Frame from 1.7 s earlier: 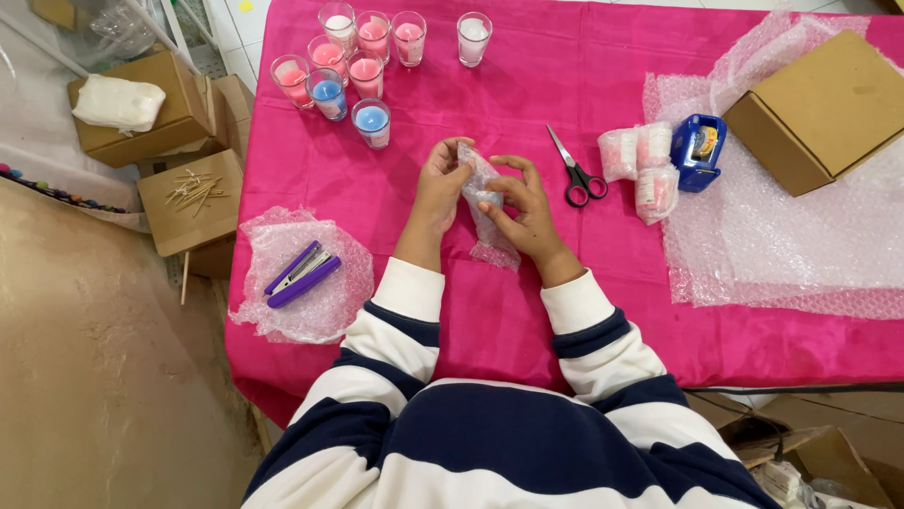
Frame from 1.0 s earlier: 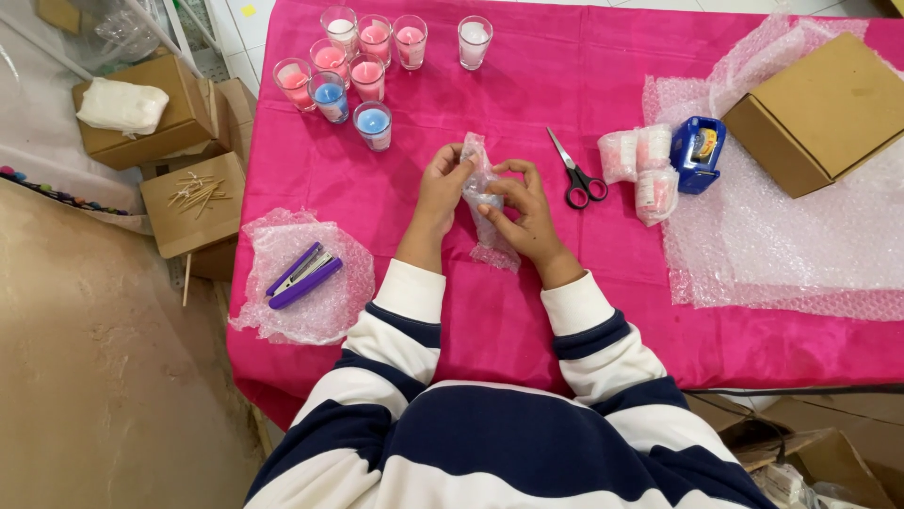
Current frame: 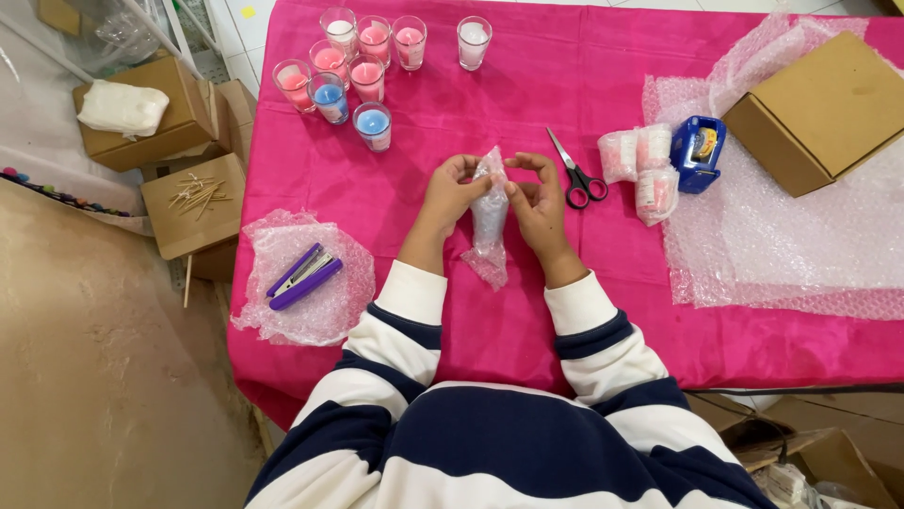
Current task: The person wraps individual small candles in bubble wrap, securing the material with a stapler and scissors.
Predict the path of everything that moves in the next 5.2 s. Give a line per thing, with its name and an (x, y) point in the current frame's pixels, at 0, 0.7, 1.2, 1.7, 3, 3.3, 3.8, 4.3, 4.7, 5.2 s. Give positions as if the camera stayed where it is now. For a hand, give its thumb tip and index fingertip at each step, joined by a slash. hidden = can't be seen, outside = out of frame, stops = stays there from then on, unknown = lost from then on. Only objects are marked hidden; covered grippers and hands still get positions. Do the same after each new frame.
blue glass candle in bubble wrap: (489, 212) (499, 218) (499, 216) (503, 209) (496, 217) (499, 190) (497, 182) (495, 172) stops
left hand: (495, 178)/(487, 161) (511, 182)/(513, 167) (507, 181)/(507, 166) (514, 200)/(508, 166) (509, 183)/(500, 164) (512, 201)/(507, 168) (516, 205)/(503, 163) (519, 199)/(496, 155) stops
right hand: (509, 182)/(520, 156) (516, 176)/(520, 171) (516, 180)/(513, 170) (514, 179)/(522, 168) (506, 204)/(514, 194) (507, 197)/(521, 183) (519, 188)/(514, 172) (511, 186)/(512, 182) (511, 183)/(515, 179) (506, 188)/(520, 171)

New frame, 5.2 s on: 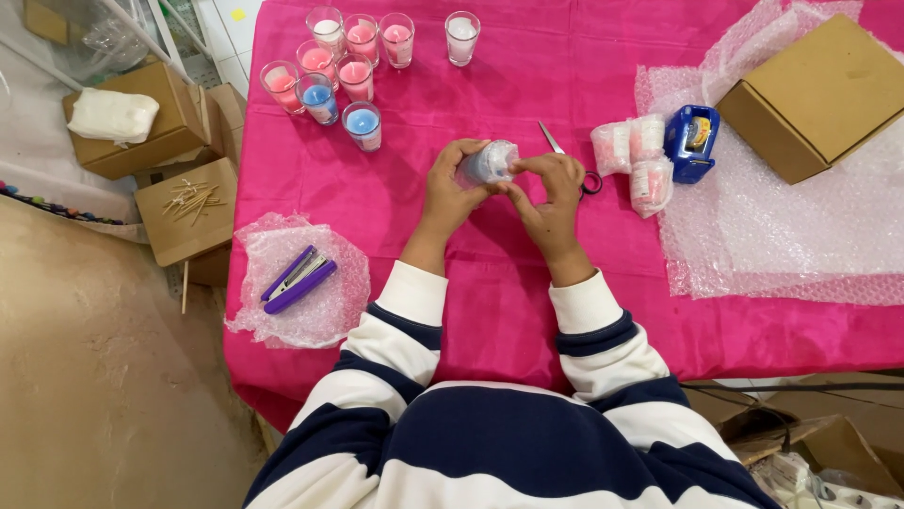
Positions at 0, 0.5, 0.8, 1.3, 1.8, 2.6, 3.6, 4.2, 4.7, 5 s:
blue glass candle in bubble wrap: (487, 165) (488, 166) (487, 166) (488, 165) (490, 163) (489, 168) (490, 166) (492, 154) (471, 142) (457, 133)
left hand: (510, 189)/(484, 149) (507, 187)/(486, 150) (508, 188)/(489, 151) (508, 186)/(488, 149) (510, 189)/(481, 144) (510, 188)/(489, 148) (510, 187)/(490, 146) (497, 171)/(472, 134) (443, 136)/(441, 138) (428, 133)/(430, 134)
right hand: (498, 184)/(512, 166) (498, 183)/(494, 174) (497, 183)/(499, 171) (496, 181)/(505, 176) (503, 182)/(533, 147) (498, 183)/(504, 167) (500, 183)/(496, 162) (505, 179)/(532, 137) (533, 157)/(540, 151) (584, 143)/(578, 135)

